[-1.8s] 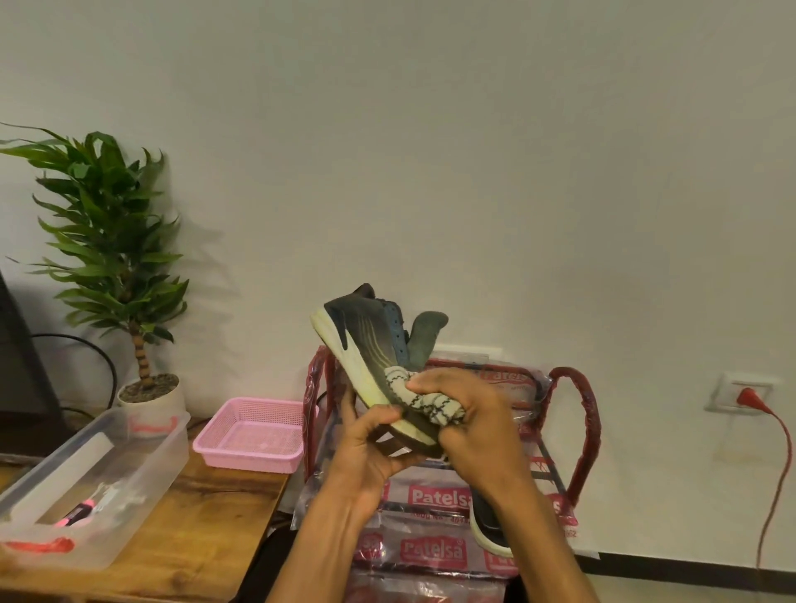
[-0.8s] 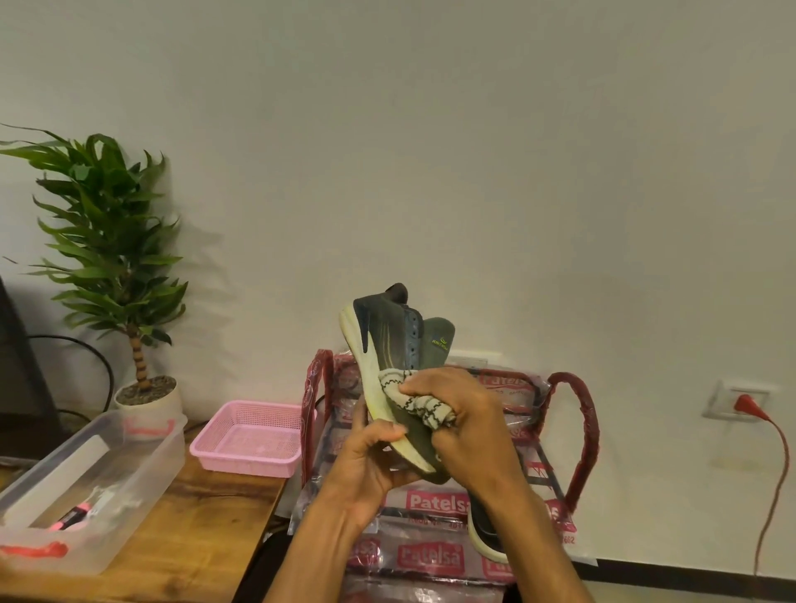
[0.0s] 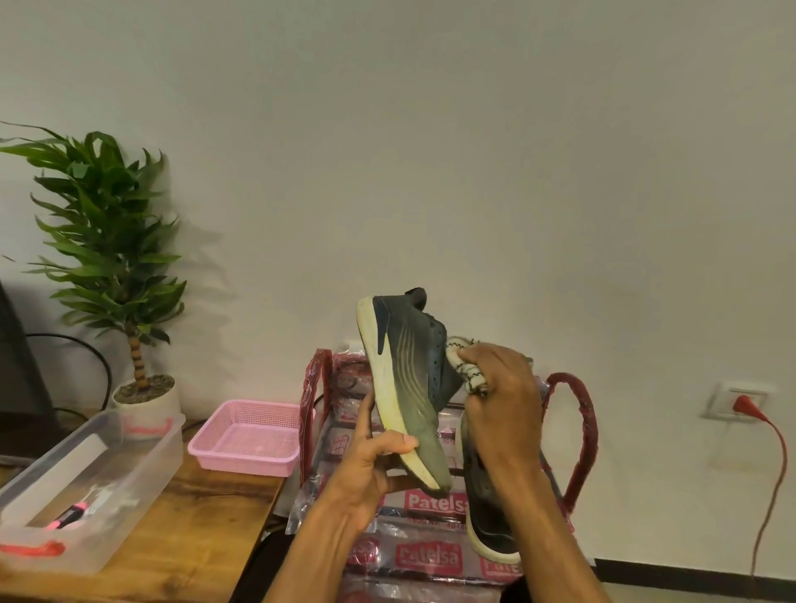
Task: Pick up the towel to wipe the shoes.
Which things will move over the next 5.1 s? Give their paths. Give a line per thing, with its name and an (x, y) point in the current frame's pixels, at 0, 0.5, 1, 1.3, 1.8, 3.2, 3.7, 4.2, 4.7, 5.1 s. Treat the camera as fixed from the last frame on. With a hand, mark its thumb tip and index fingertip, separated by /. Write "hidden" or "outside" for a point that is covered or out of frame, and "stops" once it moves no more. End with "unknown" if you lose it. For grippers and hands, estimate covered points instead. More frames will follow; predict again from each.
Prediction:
green and gray sneaker: (405, 383) (400, 382) (372, 378) (374, 375) (375, 369) (361, 373) (358, 389) (363, 427) (355, 468) (355, 472)
checkered towel: (466, 362) (432, 378) (456, 417) (425, 415) (421, 409) (471, 425) (464, 414) (468, 451) (431, 470) (423, 482)
left hand: (423, 459)/(395, 390) (419, 458)/(389, 385) (383, 430)/(392, 399) (378, 424)/(401, 391) (367, 421)/(396, 386) (405, 421)/(358, 379) (423, 451)/(355, 393) (456, 473)/(370, 436) (405, 492)/(401, 491) (351, 489)/(328, 503)
right hand: (471, 391)/(460, 352) (443, 402)/(424, 370) (454, 434)/(431, 408) (443, 447)/(407, 401) (439, 435)/(408, 391) (470, 435)/(448, 400) (464, 431)/(448, 395) (474, 474)/(451, 437) (440, 490)/(416, 459) (427, 496)/(411, 473)

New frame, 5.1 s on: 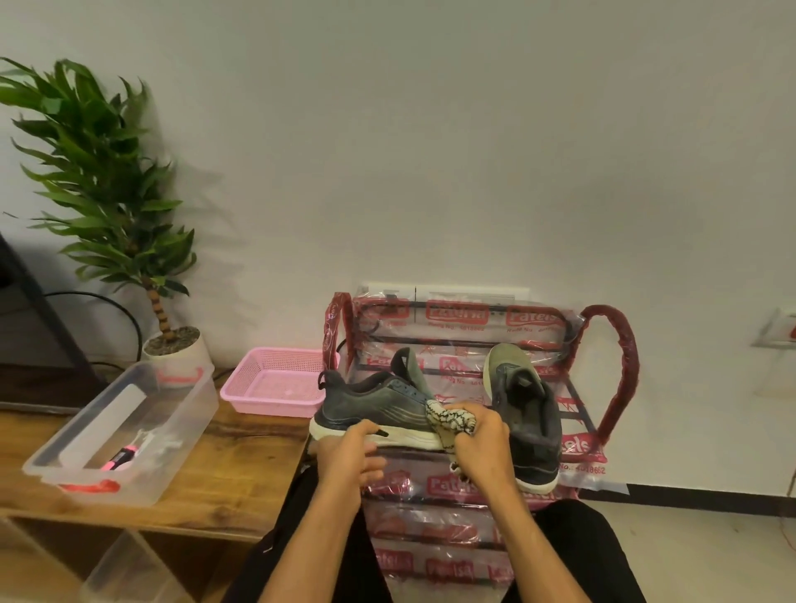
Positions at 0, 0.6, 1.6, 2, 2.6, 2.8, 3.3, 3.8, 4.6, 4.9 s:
green and gray sneaker: (382, 413) (396, 415) (415, 356) (437, 389) (455, 398) (463, 413) (451, 412) (444, 417) (450, 424) (449, 425)
checkered towel: (451, 420) (455, 407) (500, 394) (526, 390) (533, 387) (524, 384) (532, 386) stops
left hand: (379, 428)/(358, 441) (390, 403)/(377, 392) (432, 343)/(423, 327) (457, 392)/(464, 369) (499, 406)/(485, 393) (464, 368)/(456, 357) (431, 372)/(443, 357) (434, 376)/(450, 360) (479, 388)/(481, 371) (477, 396)/(494, 374)
right hand: (456, 434)/(439, 412) (470, 428)/(445, 397) (505, 410)/(480, 388) (531, 408)/(508, 377) (538, 402)/(517, 369) (529, 401)/(509, 369) (535, 403)/(517, 367) stops

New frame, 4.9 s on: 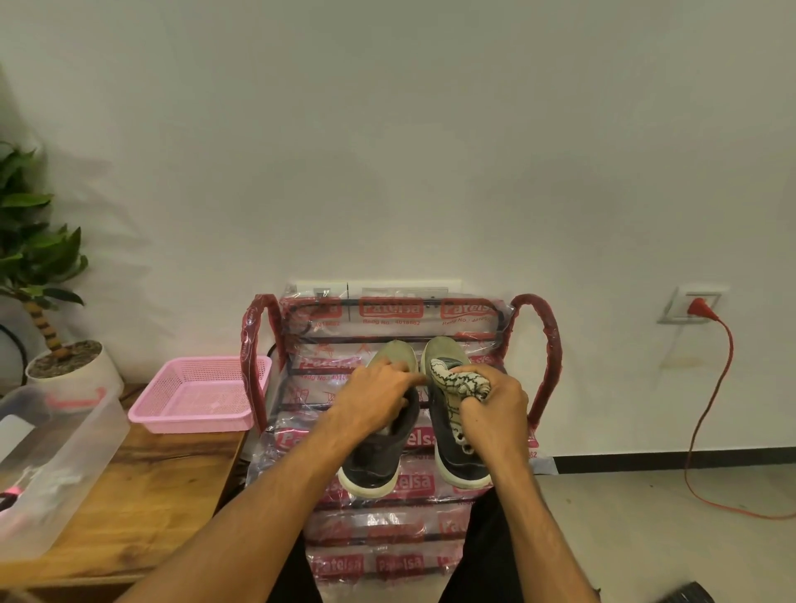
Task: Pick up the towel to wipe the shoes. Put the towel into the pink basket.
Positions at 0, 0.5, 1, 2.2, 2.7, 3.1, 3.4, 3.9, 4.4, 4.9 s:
green and gray sneaker: (386, 425) (396, 419) (396, 420) (395, 408) stops
checkered towel: (463, 383) (442, 385) (420, 408) (405, 381) (264, 388) (157, 400) (162, 361) (200, 388) (204, 393) (210, 401)
left hand: (410, 394)/(427, 369) (410, 377)/(412, 365) (418, 374)/(424, 370) (371, 398)/(362, 373) (259, 401)/(270, 383) (161, 413)/(165, 406) (144, 395)/(144, 401) (187, 409)/(184, 405) (190, 410)/(181, 406) (165, 397)/(166, 380)
right hand: (465, 399)/(450, 363) (446, 399)/(425, 378) (430, 416)/(410, 407) (415, 401)/(388, 382) (282, 408)/(254, 375) (175, 415)/(153, 383) (171, 372)/(160, 349) (205, 394)/(204, 373) (210, 410)/(210, 407) (183, 385)/(171, 368)

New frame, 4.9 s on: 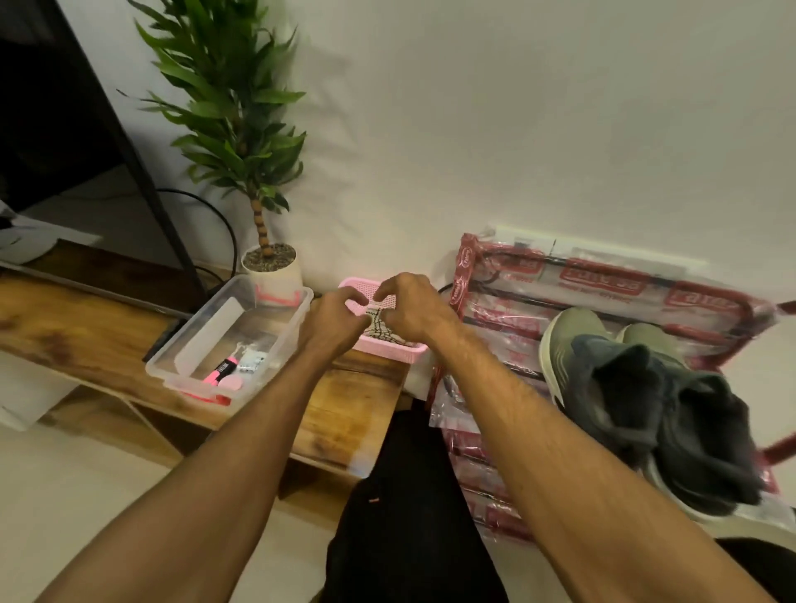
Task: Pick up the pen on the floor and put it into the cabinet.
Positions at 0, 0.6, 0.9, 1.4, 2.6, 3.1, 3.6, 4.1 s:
left hand: (368, 320)/(369, 304) (695, 277)/(720, 250) outside outside outside outside outside outside
right hand: (390, 314)/(377, 293) (731, 280)/(716, 257) outside outside outside outside outside outside

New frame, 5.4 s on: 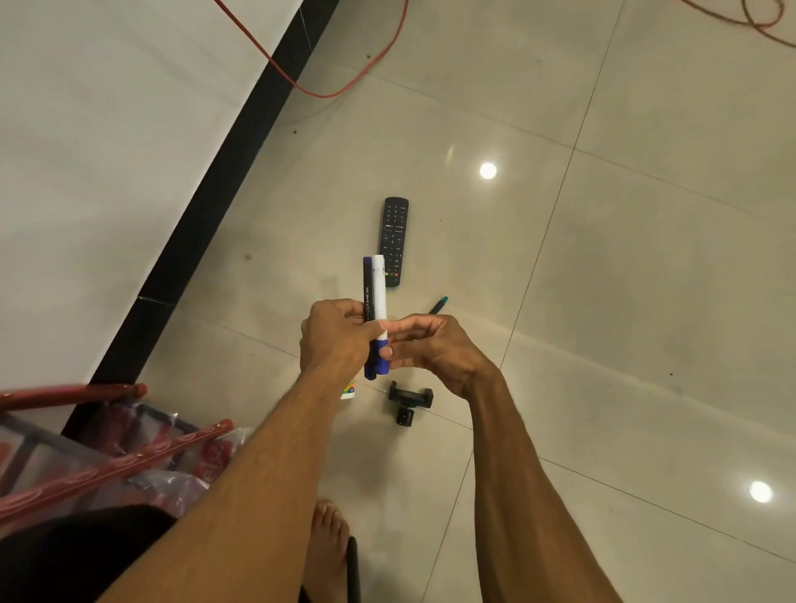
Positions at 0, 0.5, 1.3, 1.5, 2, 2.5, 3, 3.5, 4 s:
black pen: (369, 318) (368, 336) (366, 338) (357, 332) (299, 344) outside hidden hidden hidden
white marker with blue cap: (381, 315) (377, 327) (374, 329) (365, 322) (309, 322) outside hidden hidden hidden
green-capped pen: (434, 311) (434, 311) (420, 321) (404, 311) (320, 320) outside hidden hidden hidden
left hand: (388, 324)/(379, 315) (388, 339)/(369, 322) (382, 333)/(366, 321) (374, 329)/(361, 319) (324, 337)/(303, 316) outside unknown
right hand: (386, 353)/(381, 332) (418, 343)/(428, 348) (413, 335)/(419, 338) (399, 327)/(403, 323) (327, 354)/(325, 334) outside unknown

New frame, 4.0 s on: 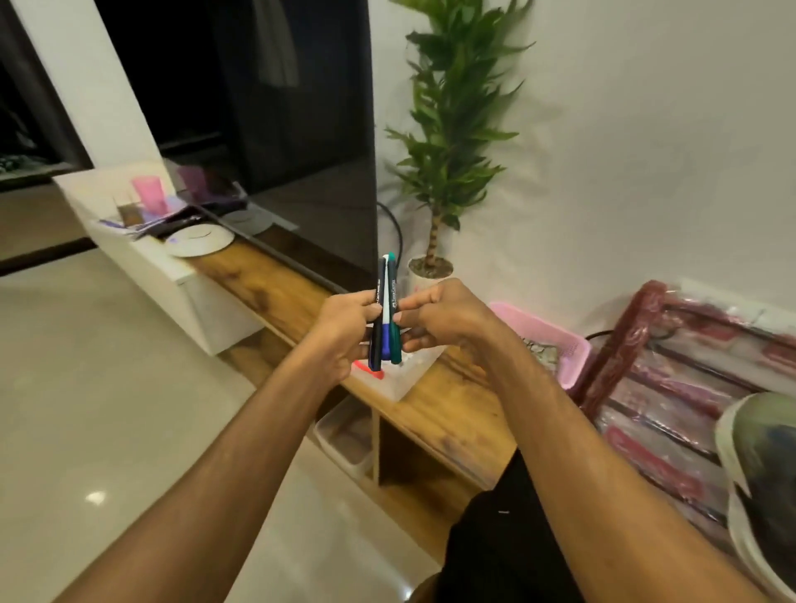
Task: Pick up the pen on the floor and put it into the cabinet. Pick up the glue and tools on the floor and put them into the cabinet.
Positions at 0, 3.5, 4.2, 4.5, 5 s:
white marker with blue cap: (387, 308) (360, 435) (407, 516) hidden hidden
left hand: (373, 309)/(399, 300) (347, 430)/(350, 432) (522, 299)/(511, 308) outside outside
right hand: (400, 320)/(394, 318) (359, 443)/(356, 446) (564, 343)/(553, 332) outside outside

